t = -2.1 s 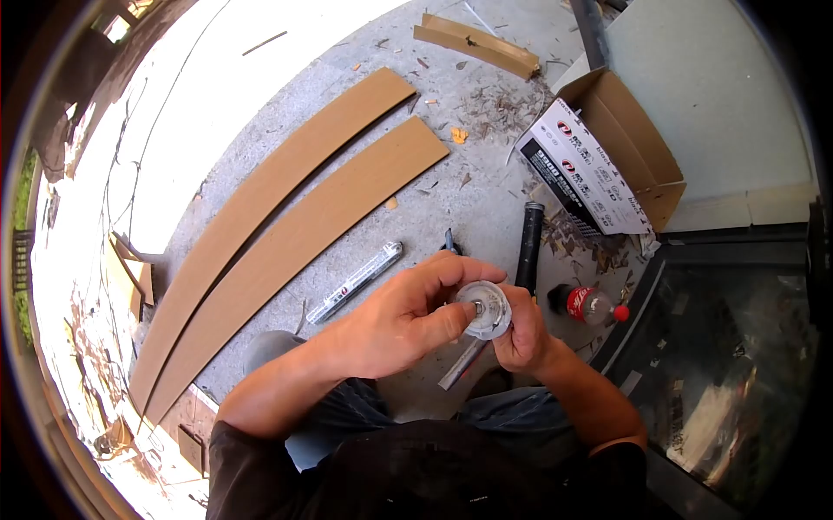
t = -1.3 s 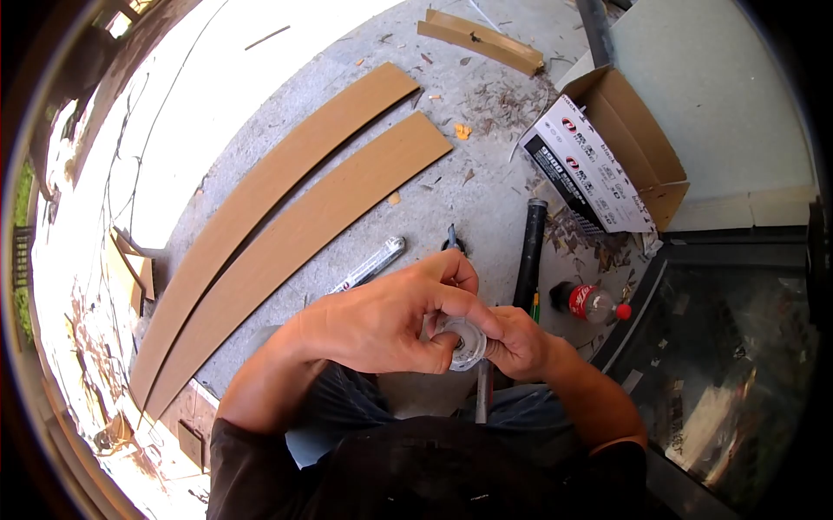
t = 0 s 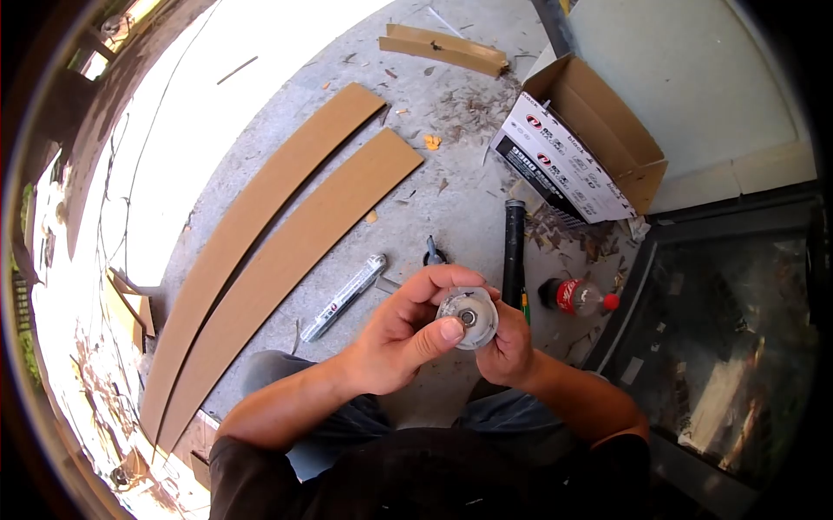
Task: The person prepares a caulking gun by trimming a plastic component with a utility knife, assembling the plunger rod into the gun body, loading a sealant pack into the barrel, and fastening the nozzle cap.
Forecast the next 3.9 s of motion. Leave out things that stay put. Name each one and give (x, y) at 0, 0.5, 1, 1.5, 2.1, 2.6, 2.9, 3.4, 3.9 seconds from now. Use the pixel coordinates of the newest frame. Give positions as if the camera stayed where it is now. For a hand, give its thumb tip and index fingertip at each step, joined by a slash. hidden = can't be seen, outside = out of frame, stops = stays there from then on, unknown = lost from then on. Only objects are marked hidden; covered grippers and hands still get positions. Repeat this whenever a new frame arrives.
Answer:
caulking gun frame with plunger rod and white disc: (469, 318) (458, 326) (454, 318) (462, 307) (463, 313) (464, 321) (459, 321) (455, 308) (442, 287)
left hand: (456, 334)/(476, 274) (443, 317)/(485, 295) (434, 332)/(454, 284) (446, 339)/(450, 289) (441, 340)/(435, 314) (439, 343)/(437, 321) (439, 349)/(433, 319) (480, 351)/(492, 291) (469, 315)/(469, 279)
right hand: (459, 327)/(452, 291) (452, 337)/(445, 298) (454, 333)/(432, 316) (462, 321)/(445, 297) (462, 326)/(457, 307) (461, 330)/(452, 311) (456, 333)/(440, 330) (452, 323)/(447, 303) (528, 282)/(533, 288)

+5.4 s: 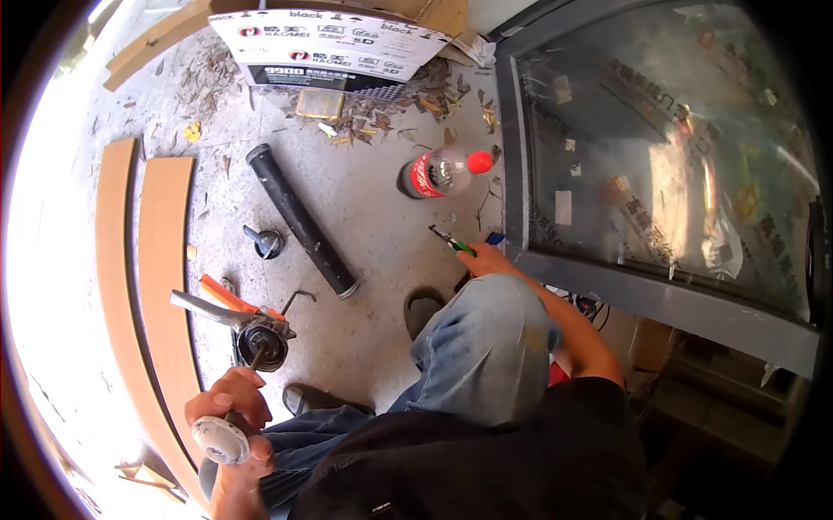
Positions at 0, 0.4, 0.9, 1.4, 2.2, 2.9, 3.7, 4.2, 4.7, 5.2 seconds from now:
caulking gun frame with plunger rod and white disc: (259, 347) (294, 344) (246, 408) (242, 422) (221, 399) (239, 401) (258, 419) (260, 446) (235, 421) (186, 442)
blue utility knife: (496, 239) (496, 239) (496, 231) (495, 204) (580, 278) (547, 219) (564, 245) (574, 257) (574, 262) (582, 269)
green and yellow utility knife: (457, 244) (421, 228) stops
left hand: (276, 452)/(222, 391) (254, 436)/(213, 372) (296, 428)/(231, 368) (283, 458)/(227, 387) (253, 441)/(208, 353) (279, 439)/(220, 363) (285, 460)/(251, 368) (313, 450)/(269, 363) (321, 453)/(276, 347) (218, 299)/(178, 250)
right hand: (458, 255)/(464, 255) (479, 256)/(482, 241) (507, 247)/(517, 239) (332, 380)/(328, 297) outside/(164, 508) (199, 470)/(189, 421) (232, 466)/(202, 453) outside/(235, 429) outside/(231, 445) outside/(242, 464)

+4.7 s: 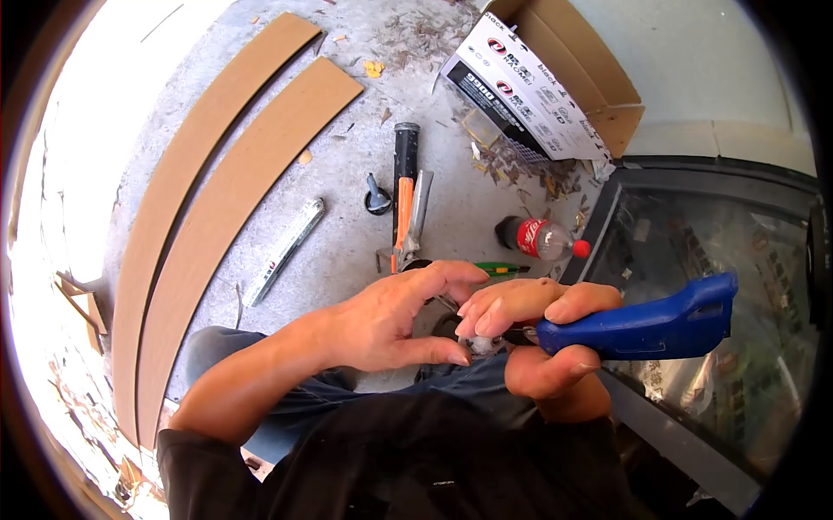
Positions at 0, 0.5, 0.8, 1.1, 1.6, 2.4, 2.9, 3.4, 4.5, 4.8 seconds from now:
caulking gun frame with plunger rod and white disc: (449, 305) (418, 296) (429, 288) (427, 279) (431, 273) (450, 285) (482, 314) (483, 308) (451, 353) (454, 355)
blue utility knife: (631, 329) (628, 347) (636, 327) (642, 309) (647, 295) (644, 289) (644, 285) (643, 273) (609, 372) (612, 355)
left hand: (459, 371)/(479, 276) (397, 212)/(401, 153) (387, 242)/(418, 200) (385, 246)/(386, 208) (360, 257)/(355, 257) (426, 298)/(427, 265) (453, 302)/(461, 286) (450, 298)/(455, 278) (431, 332)/(449, 317) (437, 329)/(439, 315)
right hand: (596, 378)/(556, 301) (575, 395)/(555, 316) (589, 376)/(566, 298) (606, 358)/(572, 284) (620, 344)/(579, 273) (626, 328)/(576, 263) (607, 334)/(572, 263) (629, 315)/(575, 250) (558, 422)/(531, 341) (568, 409)/(536, 325)

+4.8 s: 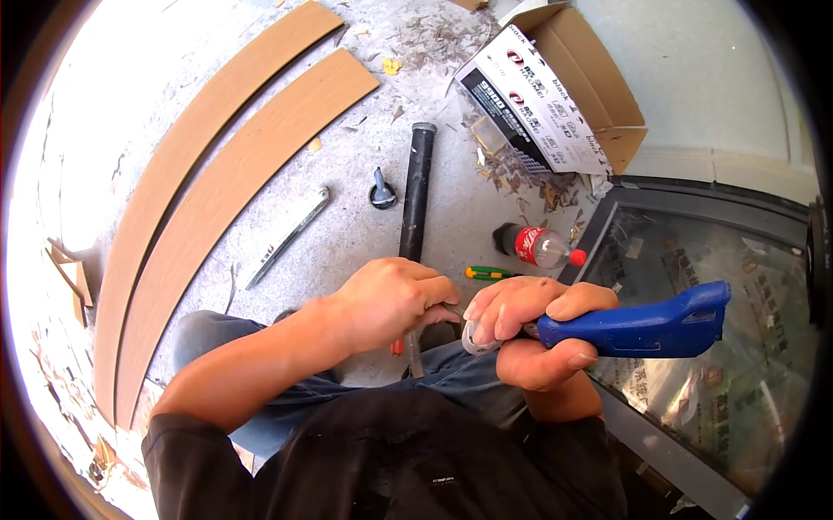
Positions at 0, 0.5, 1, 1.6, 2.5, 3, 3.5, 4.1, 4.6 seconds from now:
caulking gun frame with plunger rod and white disc: (471, 337) (463, 344) (465, 348) (462, 344) (459, 342) (461, 344) (456, 349) (453, 343) (471, 330)
blue utility knife: (627, 329) (620, 338) (620, 350) (620, 356) (614, 344) (611, 360) (607, 367) (609, 350) (617, 327)
left hand: (446, 316)/(449, 303) (438, 329)/(445, 317) (438, 334)/(458, 320) (445, 319)/(460, 303) (450, 336)/(448, 325) (439, 333)/(459, 318) (452, 333)/(451, 323) (454, 338)/(454, 324) (452, 328)/(456, 321)
right hand: (590, 379)/(559, 303) (582, 387)/(549, 313) (572, 396)/(547, 324) (574, 399)/(548, 325) (565, 395)/(538, 319) (558, 408)/(538, 327) (555, 410)/(534, 332) (552, 405)/(528, 326) (564, 378)/(543, 301)

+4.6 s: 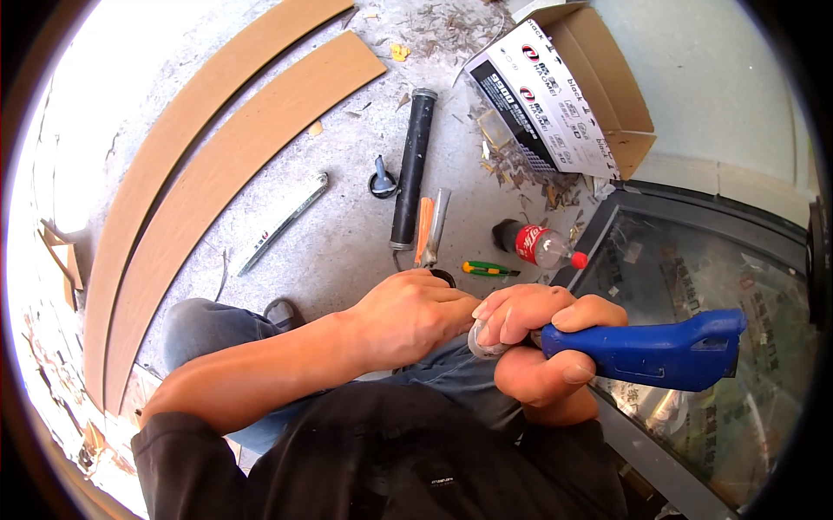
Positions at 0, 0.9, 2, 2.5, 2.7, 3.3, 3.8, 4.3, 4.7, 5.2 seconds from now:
caulking gun frame with plunger rod and white disc: (479, 339) (483, 329) (482, 321) (480, 339) (482, 325) (494, 306) (490, 315) (483, 323) (470, 326) (479, 306)
blue utility knife: (636, 352) (644, 347) (649, 333) (645, 356) (647, 331) (652, 302) (651, 293) (648, 289) (637, 264) (642, 275)
left hand: (455, 332)/(459, 325) (458, 310)/(473, 293) (462, 311)/(471, 296) (465, 321)/(467, 311) (448, 311)/(459, 300) (468, 295)/(478, 277) (460, 307)/(466, 295) (471, 301)/(466, 291) (448, 319)/(450, 309) (455, 305)/(462, 290)
right hand: (580, 402)/(563, 319) (593, 393)/(573, 312) (602, 377)/(577, 289) (592, 401)/(559, 324) (593, 378)/(568, 302) (633, 317)/(596, 261) (618, 337)/(573, 272) (638, 317)/(581, 263) (617, 324)/(554, 271) (638, 307)/(583, 250)

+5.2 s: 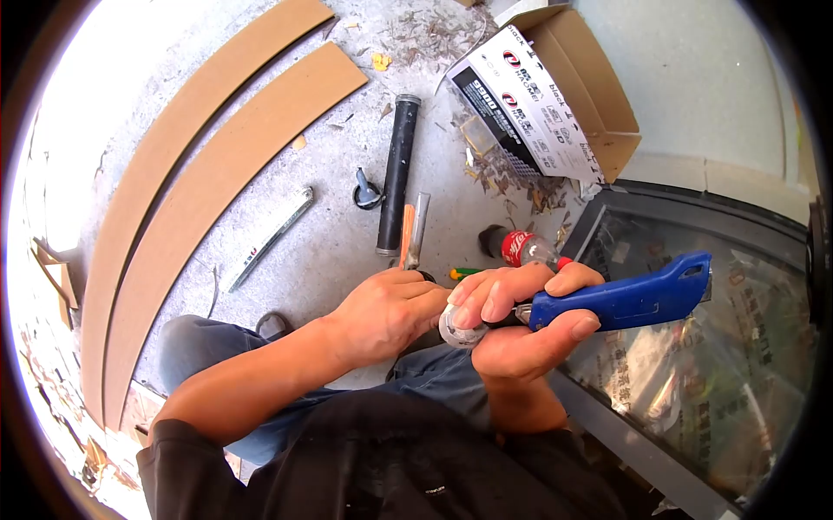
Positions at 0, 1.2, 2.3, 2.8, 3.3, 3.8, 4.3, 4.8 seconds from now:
caulking gun frame with plunger rod and white disc: (458, 326) (472, 312) (488, 330) (491, 344) (492, 351) (495, 352) (499, 345) (505, 338)
blue utility knife: (617, 298) (653, 329) (638, 363) (627, 377) (629, 390) (627, 396) (634, 380) (653, 371)
left hand: (438, 321)/(445, 307) (448, 316)/(462, 297) (459, 328)/(466, 311) (458, 339)/(462, 323) (459, 349)/(481, 332) (468, 349)/(476, 334) (472, 346)/(479, 327) (478, 340)/(484, 321)
right hand: (611, 331)/(558, 272) (640, 371)/(627, 271) (591, 368)/(623, 303) (580, 381)/(600, 334) (591, 393)/(603, 357) (586, 394)/(600, 364) (599, 383)/(608, 347) (623, 361)/(624, 338)

